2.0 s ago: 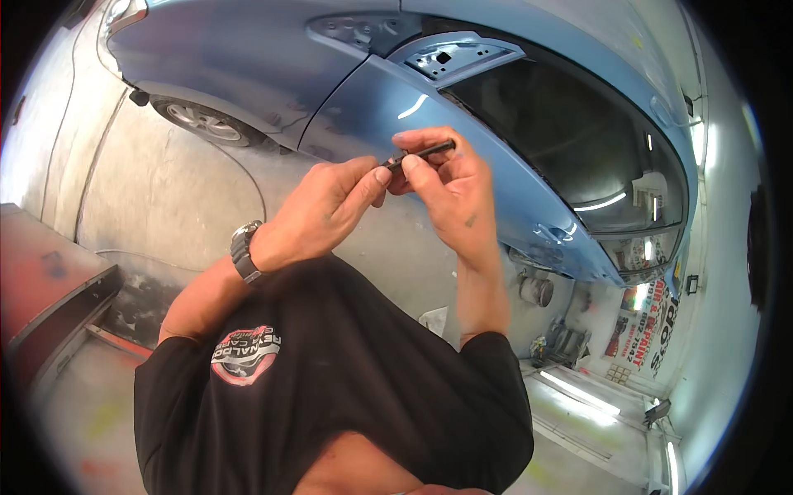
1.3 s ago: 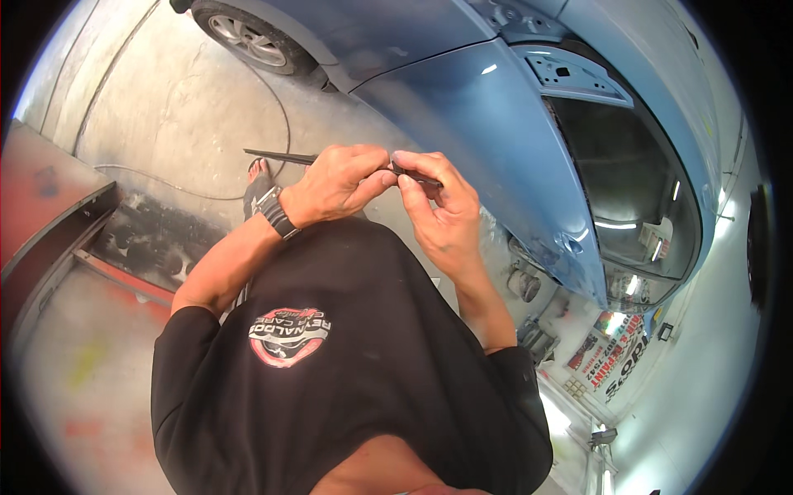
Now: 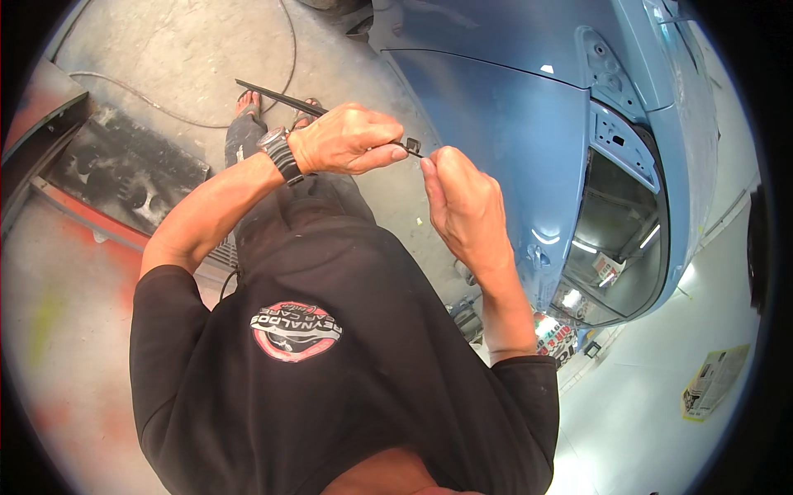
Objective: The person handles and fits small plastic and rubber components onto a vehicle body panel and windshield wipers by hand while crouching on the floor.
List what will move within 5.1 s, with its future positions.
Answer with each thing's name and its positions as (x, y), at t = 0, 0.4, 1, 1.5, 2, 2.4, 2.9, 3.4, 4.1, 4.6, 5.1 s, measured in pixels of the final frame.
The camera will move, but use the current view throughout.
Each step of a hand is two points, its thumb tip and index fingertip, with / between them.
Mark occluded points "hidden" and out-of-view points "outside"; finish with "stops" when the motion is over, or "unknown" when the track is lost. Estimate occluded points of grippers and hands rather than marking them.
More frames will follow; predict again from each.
long black rubber trim strip: (317, 113) (320, 114) (322, 113) (323, 110) (324, 100) (326, 95) (327, 93) (329, 90) (326, 83) (334, 87) (329, 77)
small black plastic end clip: (414, 148) (423, 155) (426, 156) (426, 152) (429, 133) (433, 125) (439, 120) (439, 115) (452, 133) (472, 139) (470, 115)
left hand: (401, 155)/(374, 145) (403, 152)/(374, 144) (405, 156)/(379, 147) (409, 151)/(386, 142) (414, 140)/(389, 129) (425, 136)/(394, 124) (431, 135)/(395, 121) (432, 131)/(398, 120) (428, 119)/(386, 106) (420, 120)/(406, 109) (396, 92)/(388, 93)
right hand: (424, 166)/(442, 171) (569, 246)/(581, 112) (520, 193)/(552, 68) (490, 154)/(516, 53) (444, 149)/(452, 141) (448, 142)/(455, 136) (456, 135)/(462, 127) (458, 127)/(464, 119) (472, 143)/(471, 134) (488, 148)/(477, 139) (489, 126)/(482, 120)

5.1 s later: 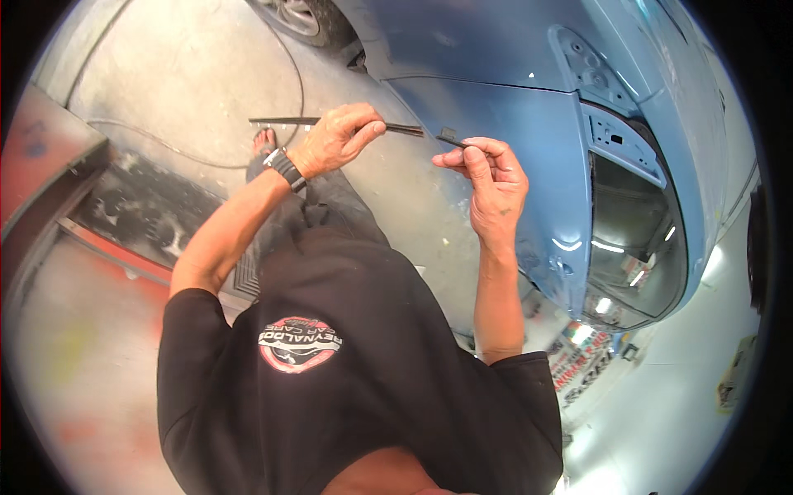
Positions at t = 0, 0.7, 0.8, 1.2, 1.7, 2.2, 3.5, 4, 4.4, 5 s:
long black rubber trim strip: (320, 121) (450, 187) (461, 200) (496, 192) (534, 183) (552, 200) (495, 201) (400, 199) (391, 190) (368, 186)
small black plastic end clip: (452, 140) (553, 238) (540, 244) (540, 246) (548, 242) (546, 242) (576, 250) (453, 242) (431, 222) (412, 202)
left hand: (384, 127)/(377, 128) (520, 214)/(484, 205) (518, 229)/(483, 218) (525, 227)/(492, 216) (541, 223)/(526, 206) (549, 232)/(541, 218) (526, 216)/(510, 209) (439, 235)/(423, 228) (430, 227)/(418, 221) (402, 206)/(390, 205)
right hand: (472, 148)/(465, 143) (558, 253)/(558, 246) (545, 256)/(547, 249) (540, 258)/(545, 253) (548, 254)/(551, 251) (546, 253)/(543, 255) (578, 256)/(578, 256) (459, 247)/(454, 246) (436, 228)/(430, 230) (418, 207)/(415, 207)

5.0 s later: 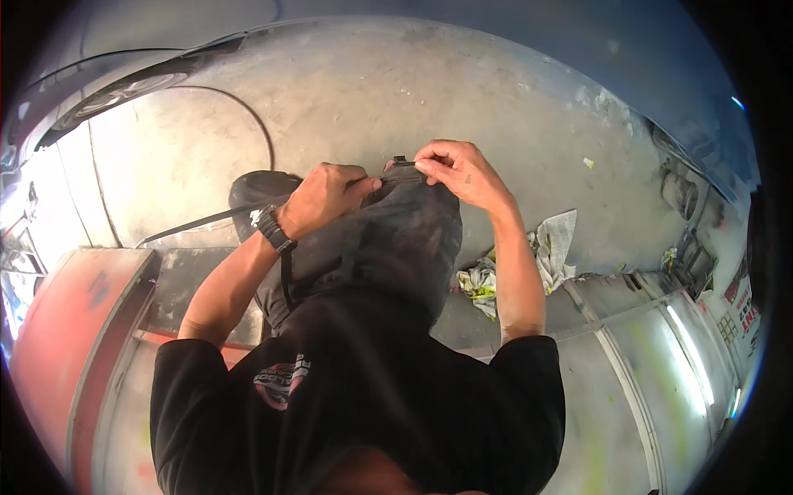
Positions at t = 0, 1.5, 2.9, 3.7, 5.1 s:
long black rubber trim strip: (266, 204) (321, 168) (333, 170) (343, 161) (325, 155)
small black plastic end clip: (404, 162) (398, 165) (400, 167) (392, 156) (354, 152)
left hand: (377, 184)/(360, 194) (384, 173)/(378, 167) (384, 180)/(373, 171) (384, 169)/(375, 155) (328, 152)/(332, 153)
right hand: (419, 164)/(419, 167) (413, 170)/(414, 167) (418, 170)/(418, 166) (408, 157)/(408, 159) (359, 158)/(353, 145)

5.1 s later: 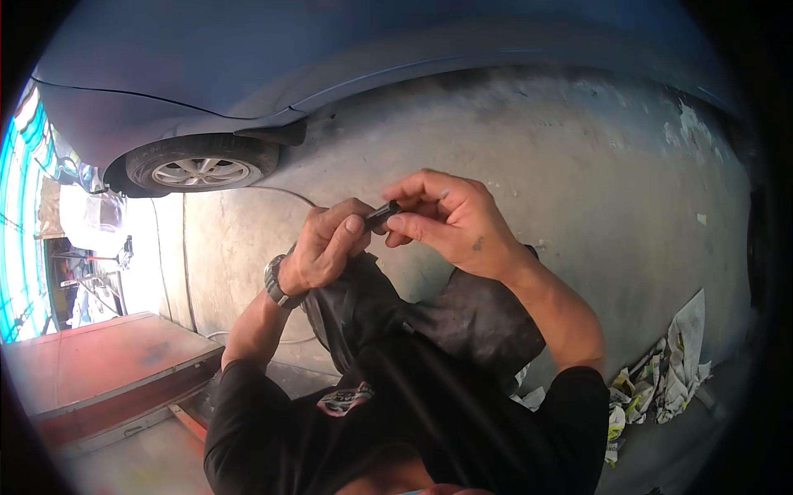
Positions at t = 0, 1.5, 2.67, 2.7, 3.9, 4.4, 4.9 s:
long black rubber trim strip: (359, 225) (341, 234) (342, 227) (343, 227) (346, 230) (359, 231) (355, 246)
small black plastic end clip: (389, 209) (368, 218) (369, 215) (369, 215) (371, 221) (379, 220) (415, 230)
left hand: (358, 217)/(373, 226) (343, 234)/(343, 217) (337, 225)/(338, 213) (337, 225)/(338, 214) (344, 229)/(345, 215) (356, 232)/(355, 217) (397, 248)/(365, 194)
right hand: (398, 217)/(389, 198) (369, 234)/(358, 208) (372, 229)/(373, 207) (372, 228)/(373, 207) (375, 234)/(375, 213) (380, 236)/(377, 201) (438, 219)/(436, 209)

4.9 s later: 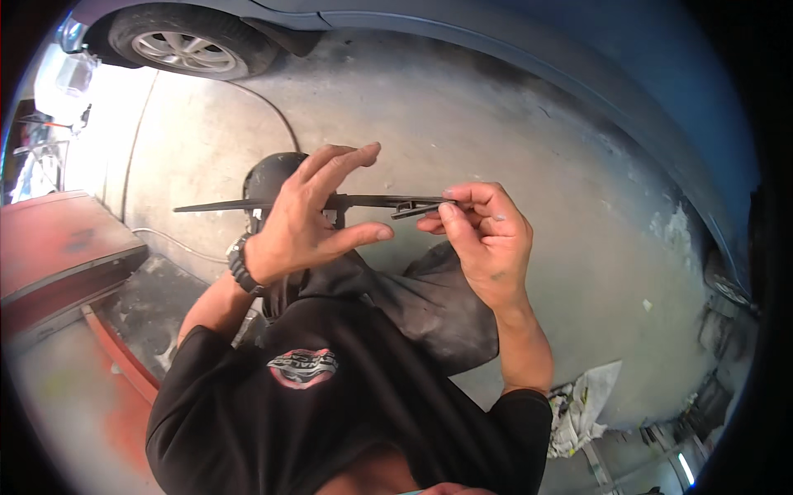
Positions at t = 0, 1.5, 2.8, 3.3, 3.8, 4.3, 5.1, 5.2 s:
long black rubber trim strip: (341, 200) (377, 232) (364, 233) (360, 223) (362, 221) (376, 205) (388, 207) (390, 207)
small black plastic end clip: (416, 209) (500, 272) (482, 252) (483, 237) (483, 219) (484, 190) stops
left hand: (389, 221)/(380, 147) (444, 250)/(440, 246) (444, 253)/(440, 246) (438, 241)/(439, 229) (438, 229)/(441, 214) (463, 208)/(480, 183) (457, 199)/(475, 192) (458, 197)/(472, 194)
right hand: (447, 209)/(448, 197) (520, 275)/(520, 270) (505, 258)/(511, 255) (510, 244)/(510, 240) (511, 225)/(509, 220) (516, 194)/(514, 195) stops

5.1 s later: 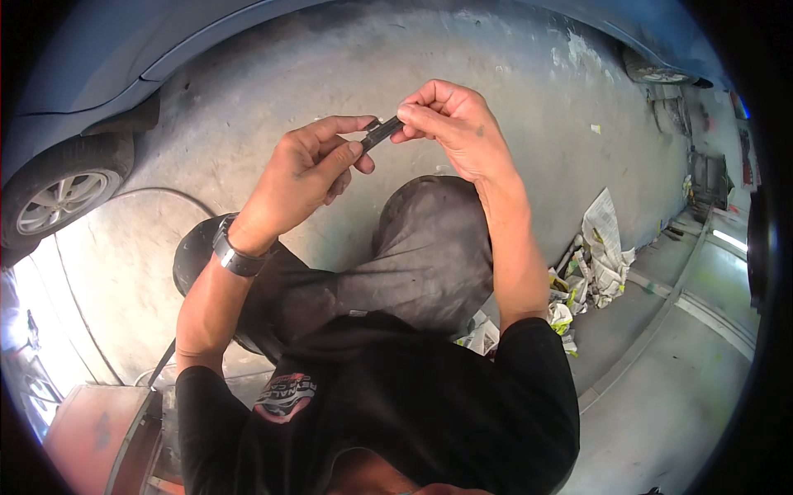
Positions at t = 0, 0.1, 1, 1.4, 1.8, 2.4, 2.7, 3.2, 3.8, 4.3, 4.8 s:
long black rubber trim strip: (304, 198) (304, 197) (299, 202) (304, 202) (299, 201) (301, 201) (301, 202) (300, 202) (302, 206) (301, 215) (307, 215)
small black plastic end clip: (377, 125) (377, 123) (391, 123) (391, 120) (387, 116) (397, 120) (406, 120) (405, 121) (400, 122) (400, 132) (426, 136)
left hand: (358, 145)/(372, 128) (358, 143)/(371, 133) (357, 151)/(373, 152) (358, 151)/(374, 152) (355, 150)/(371, 149) (354, 152)/(370, 150) (356, 151)/(372, 149) (356, 150)/(372, 148) (358, 159)/(372, 152) (365, 168)/(379, 160) (367, 170)/(381, 162)
right hand: (405, 108)/(406, 112) (406, 106)/(405, 109) (422, 110)/(413, 112) (422, 109)/(416, 110) (418, 106)/(417, 107) (424, 108)/(423, 109) (428, 109)/(426, 107) (426, 113)/(420, 110) (427, 113)/(425, 116) (429, 129)/(427, 122) (447, 128)/(445, 126)

